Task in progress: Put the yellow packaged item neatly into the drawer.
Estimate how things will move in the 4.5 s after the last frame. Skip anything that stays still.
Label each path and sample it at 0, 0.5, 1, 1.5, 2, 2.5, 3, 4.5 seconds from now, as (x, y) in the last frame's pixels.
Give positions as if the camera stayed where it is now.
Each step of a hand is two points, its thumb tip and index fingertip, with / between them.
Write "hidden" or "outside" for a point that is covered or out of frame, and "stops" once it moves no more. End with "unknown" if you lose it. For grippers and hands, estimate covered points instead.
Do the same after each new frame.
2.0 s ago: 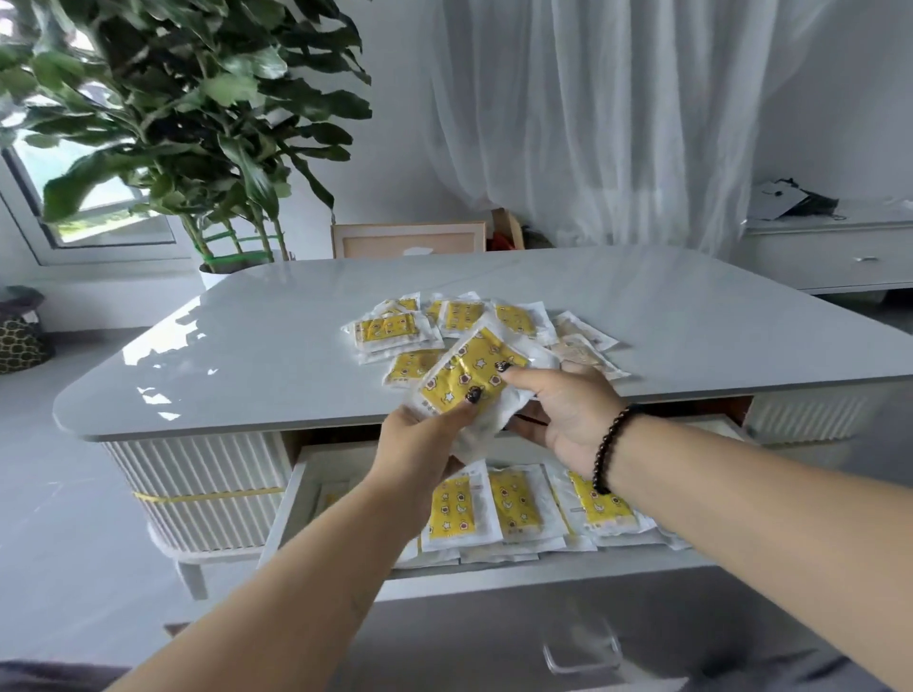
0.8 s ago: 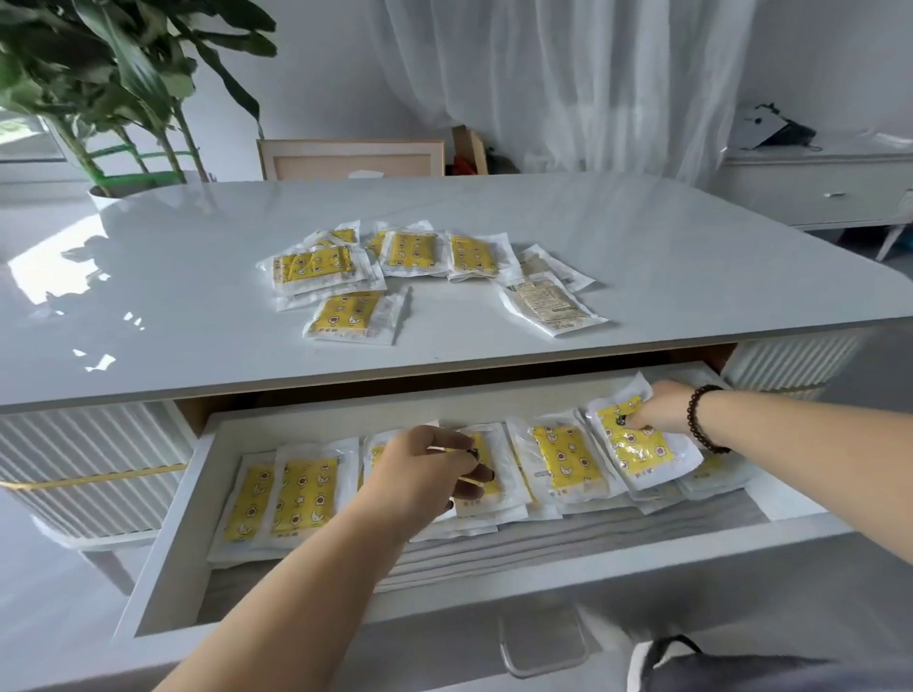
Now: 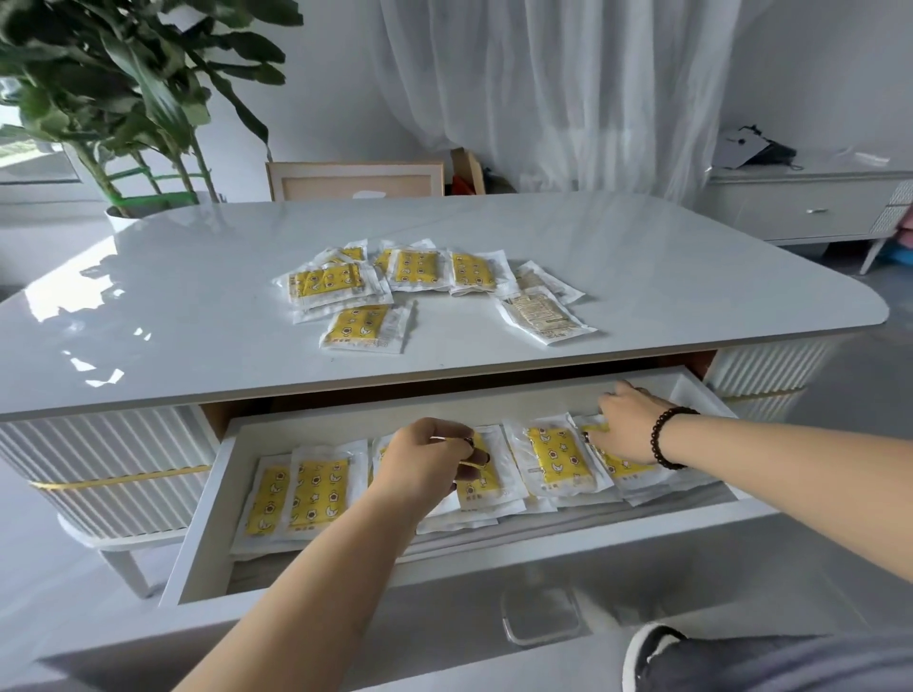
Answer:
stack of yellow packets: (328, 281) (328, 281) (328, 281) (341, 264) (300, 255) (303, 251) (319, 259) (289, 253)
left hand: (457, 447)/(473, 436) (372, 346)/(390, 337) (329, 301)/(309, 284) (328, 272)/(289, 235) (289, 251)/(282, 246) (312, 271)/(294, 252) (321, 273)/(310, 255) (291, 251)/(276, 246)
right hand: (583, 429)/(607, 420) (487, 322)/(510, 326) (414, 312)/(416, 315) (359, 277)/(387, 271) (350, 292)/(378, 252) (401, 269)/(388, 260) (417, 251)/(423, 256) (356, 263)/(356, 257)

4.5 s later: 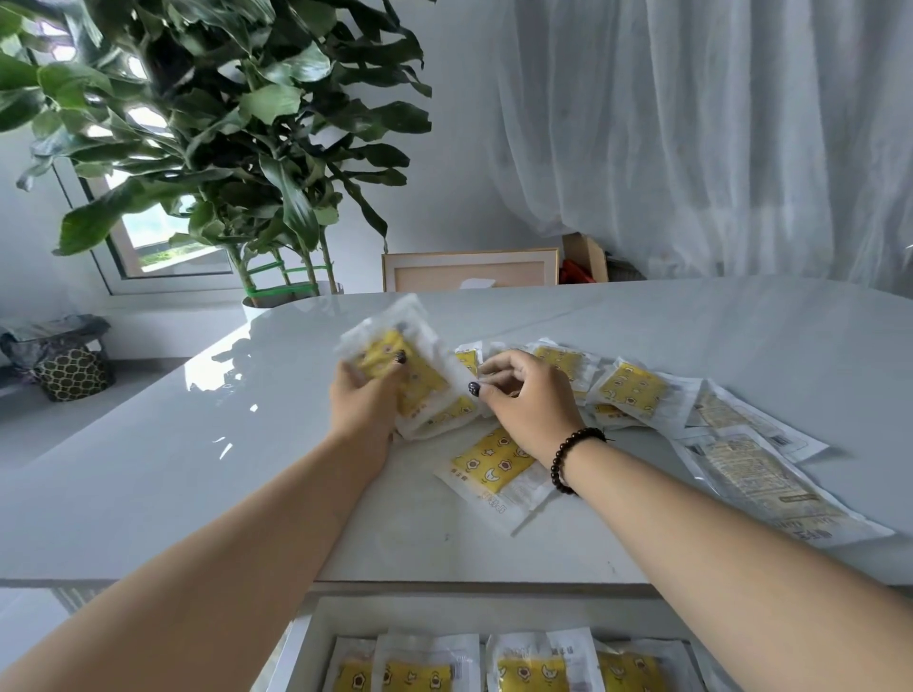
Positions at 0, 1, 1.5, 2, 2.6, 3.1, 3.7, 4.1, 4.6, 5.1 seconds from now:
stack of yellow packets: (399, 365) (402, 371) (365, 361) (429, 372) (417, 374) (451, 391) (448, 407) (422, 369) (429, 354) (438, 353)
stack of yellow packets: (498, 468) (476, 412) (521, 372) (546, 360) (504, 386) (540, 367) (497, 368) (486, 351) (476, 398) (482, 414)
left hand: (402, 364)/(386, 357) (401, 368)/(374, 355) (358, 360)/(295, 327) (461, 372)/(463, 369) (416, 357)/(416, 363) (445, 377)/(450, 388) (448, 365)/(464, 390) (443, 354)/(437, 372) (451, 354)/(444, 356) (438, 353)/(442, 375)
right hand: (478, 382)/(478, 373) (455, 414)/(483, 397) (506, 361)/(533, 345) (530, 345)/(554, 343) (480, 378)/(491, 362) (533, 341)/(543, 348) (504, 357)/(515, 362) (495, 367)/(515, 340) (475, 382)/(485, 339) (487, 381)/(481, 362)

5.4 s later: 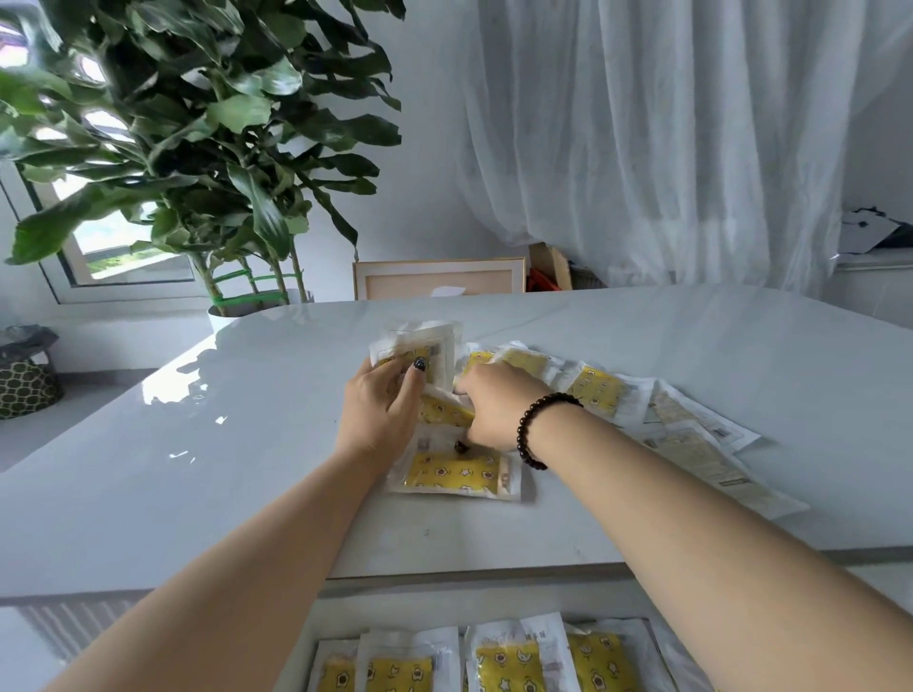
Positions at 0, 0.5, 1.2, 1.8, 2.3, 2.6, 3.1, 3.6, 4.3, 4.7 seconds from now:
stack of yellow packets: (418, 364) (399, 391) (428, 418) (390, 383) (407, 422) (406, 425) (417, 434) (363, 643) outside outside
stack of yellow packets: (455, 467) (487, 429) (490, 404) (523, 417) (541, 422) (539, 423) (498, 433) outside outside outside
left hand: (415, 365)/(410, 397) (395, 348)/(418, 374) (454, 405)/(442, 407) (412, 370)/(350, 290) (424, 442)/(410, 406) (438, 450)/(411, 407) (403, 445)/(417, 414) (378, 654)/(364, 616) outside/(203, 686) outside
right hand: (475, 423)/(484, 415) (487, 384)/(513, 378) (493, 385)/(498, 371) (536, 411)/(533, 401) (537, 430)/(545, 402) (524, 436)/(538, 404) (509, 421)/(515, 410) outside outside (348, 688)/(369, 662)

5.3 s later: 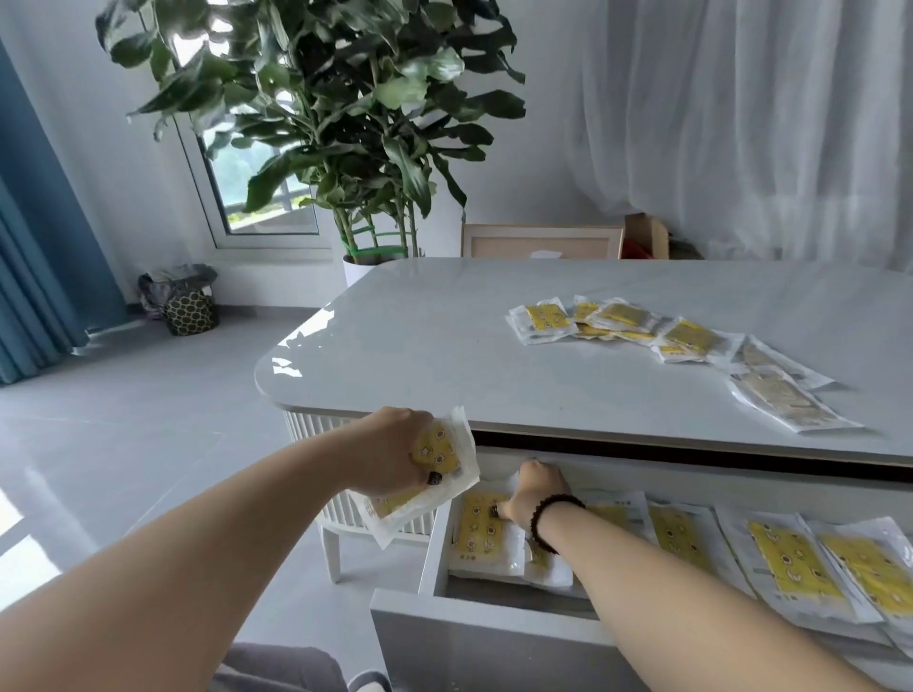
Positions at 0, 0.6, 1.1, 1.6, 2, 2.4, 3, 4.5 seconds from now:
stack of yellow packets: (421, 468) (506, 473) (659, 478) (708, 543) (710, 555) stops
stack of yellow packets: (484, 526) (466, 533) stops
yellow packet with printed white back: (787, 401) (787, 401) (787, 401) (787, 401) (787, 401) (787, 401) (762, 375) (641, 394)
yellow packet with printed white back: (780, 364) (780, 364) (780, 364) (780, 364) (780, 364) (780, 364) hidden (717, 407)
left hand: (431, 467)/(428, 453) (510, 471)/(520, 466) (667, 448)/(666, 456) (662, 496)/(669, 496) (675, 487)/(684, 490) (678, 432)/(695, 439) (671, 390)/(659, 374) (627, 376)/(590, 335)
right hand: (501, 504)/(521, 486) (608, 482)/(622, 503) (688, 471)/(690, 457) (734, 531)/(756, 524) (734, 541)/(769, 508) (735, 432)/(749, 443) (791, 385)/(779, 377) (761, 425)/(737, 416)

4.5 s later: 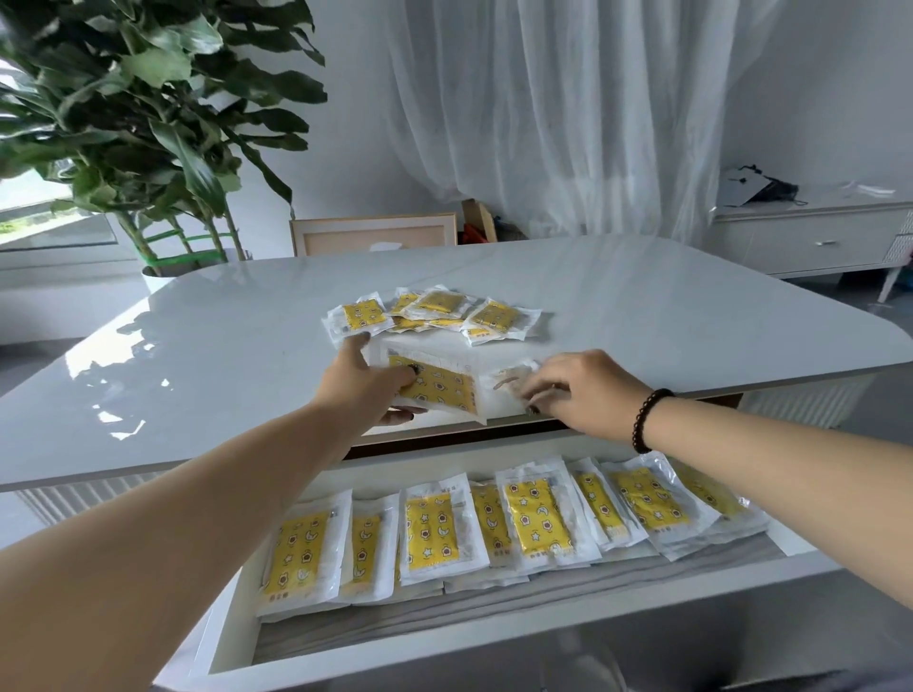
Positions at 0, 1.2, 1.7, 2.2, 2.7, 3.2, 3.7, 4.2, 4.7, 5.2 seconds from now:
yellow packet with printed white back: (432, 385) (416, 344) (421, 380) (407, 365) (377, 312) (381, 307) (381, 308) (400, 322) (386, 341) (375, 346)
pair of yellow packets: (499, 317) (499, 317) (499, 317) (499, 317) (496, 310) (510, 302) (514, 267) (486, 249) (440, 321) (417, 334)
yellow packet with printed white back: (482, 334) (482, 334) (482, 334) (482, 334) (482, 334) (480, 333) (502, 316) (495, 329) hidden hidden
left hand: (411, 371)/(379, 332) (404, 362)/(376, 321) (400, 400)/(390, 359) (396, 380)/(390, 371) (373, 324)/(371, 321) (373, 320)/(374, 312) (375, 319)/(376, 309) (390, 324)/(335, 266) (382, 324)/(404, 330) (375, 301)/(400, 320)
right hand: (537, 395)/(519, 390) (443, 342)/(457, 314) (430, 381)/(445, 366) (487, 341)/(497, 327) (479, 320)/(515, 313) (508, 312)/(517, 294) (523, 273)/(525, 227) (495, 261)/(482, 241) (452, 313)/(451, 305) (427, 328)/(439, 299)

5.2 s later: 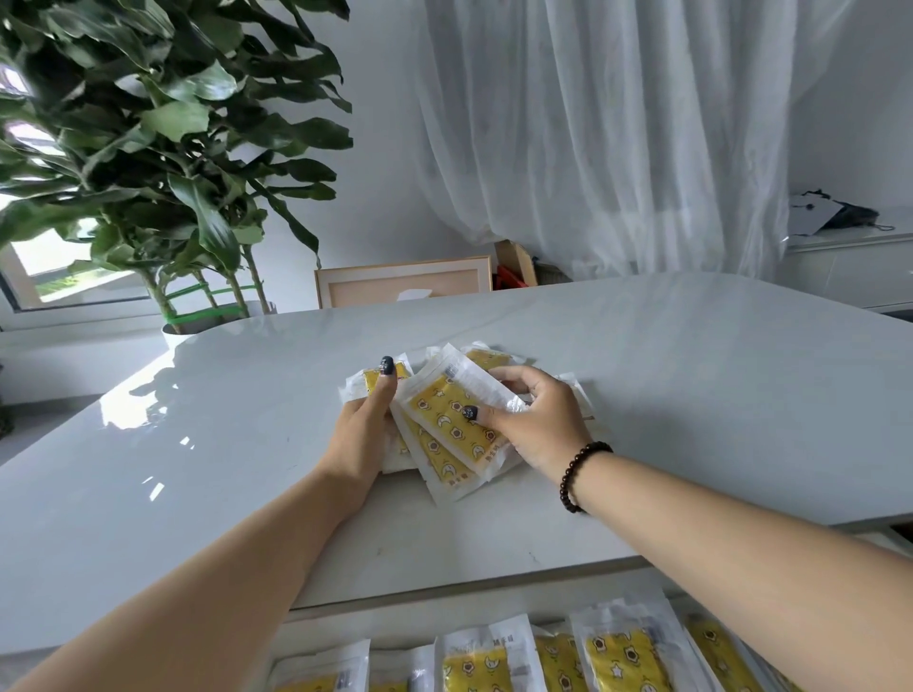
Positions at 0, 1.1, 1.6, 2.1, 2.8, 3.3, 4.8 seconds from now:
yellow packet with printed white back: (401, 439) (422, 413) (442, 418) (408, 437) (410, 425) (420, 432) outside
pair of yellow packets: (456, 418) (483, 422) (537, 423) (534, 431) (533, 420) (531, 428) outside
left hand: (401, 377)/(434, 402) (468, 452)/(454, 423) (451, 427)/(459, 393) (393, 448)/(402, 400) (426, 419)/(401, 404) (423, 434)/(420, 397) outside/(602, 674)
right hand: (470, 410)/(484, 370) (488, 422)/(477, 399) (536, 430)/(543, 390) (522, 459)/(525, 414) (522, 439)/(529, 404) (517, 429)/(517, 406) outside

